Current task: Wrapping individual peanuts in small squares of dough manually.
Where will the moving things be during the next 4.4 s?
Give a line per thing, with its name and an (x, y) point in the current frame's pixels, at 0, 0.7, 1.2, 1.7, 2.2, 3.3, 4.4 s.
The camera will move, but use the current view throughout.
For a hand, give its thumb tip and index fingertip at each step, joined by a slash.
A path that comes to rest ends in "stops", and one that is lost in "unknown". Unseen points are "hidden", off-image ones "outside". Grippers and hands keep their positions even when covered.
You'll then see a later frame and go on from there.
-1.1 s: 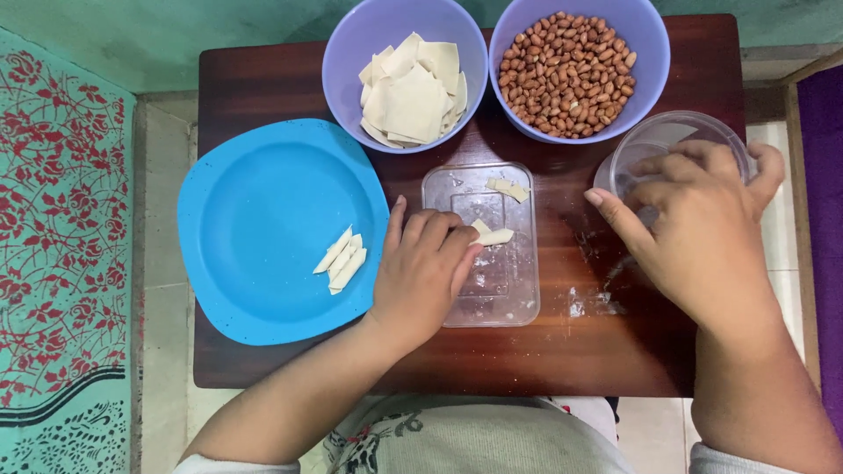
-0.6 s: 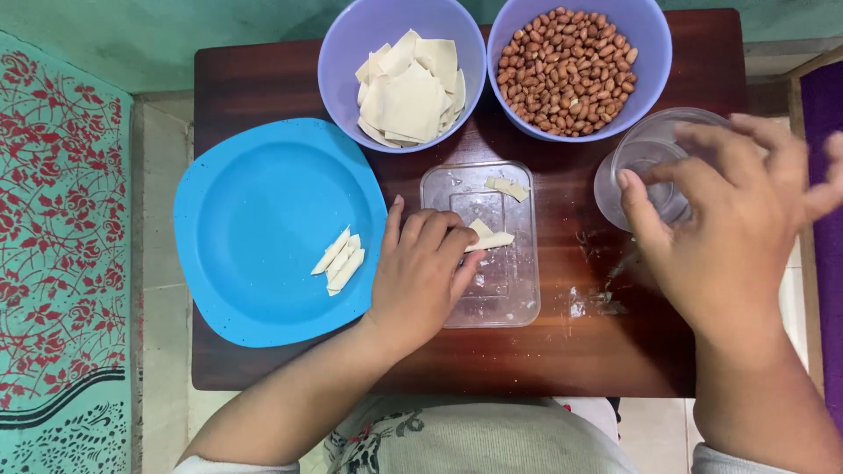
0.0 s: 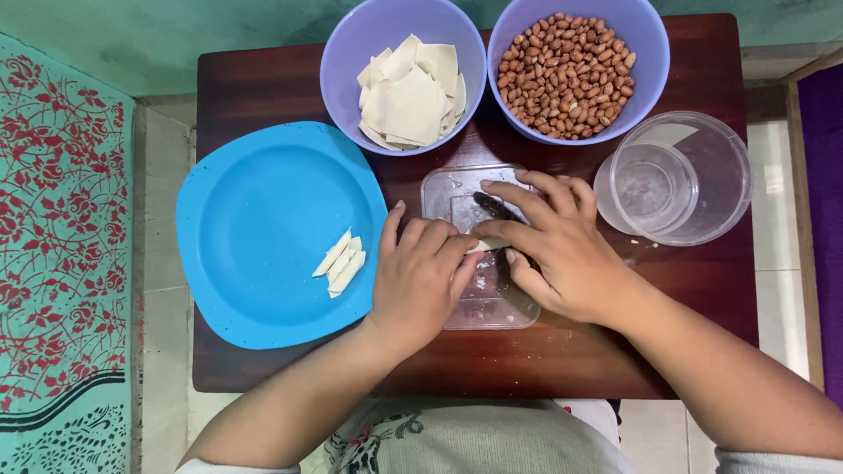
left hand: (480, 252)/(474, 243) (479, 252)/(471, 242) (476, 252)/(470, 244) (474, 248)/(462, 242) (470, 241)/(466, 237) (472, 241)/(466, 230) (490, 266)/(491, 224)
right hand: (511, 253)/(479, 234) (501, 251)/(478, 216) (485, 254)/(483, 240) (486, 249)/(485, 237) (483, 251)/(484, 234) (486, 234)/(484, 225) (495, 251)/(495, 248)

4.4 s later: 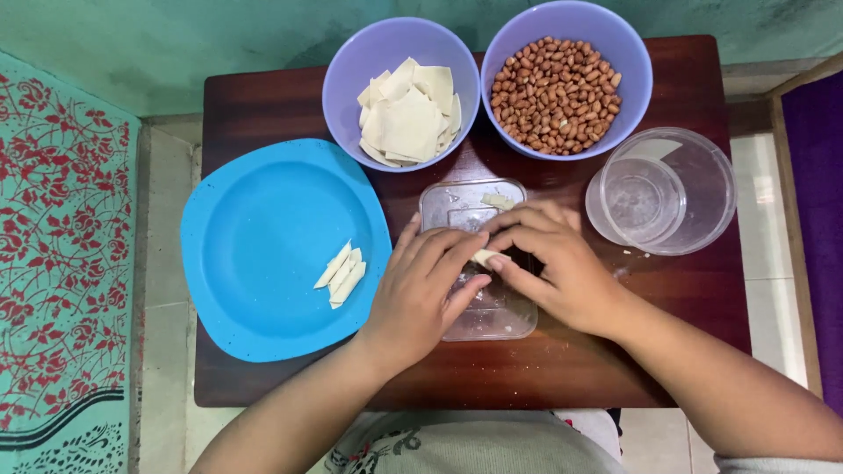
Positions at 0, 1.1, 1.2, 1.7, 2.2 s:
small rolled dough wrapper: (486, 258) (497, 271) (494, 270) (483, 272) (477, 275)
left hand: (487, 277)/(486, 237) (490, 282)/(493, 260) (491, 280)/(492, 260) (486, 279)/(488, 259) (479, 285)/(475, 263)
right hand: (491, 263)/(491, 260) (491, 286)/(489, 269) (494, 283)/(490, 250) (497, 280)/(491, 271) (483, 287)/(480, 273)

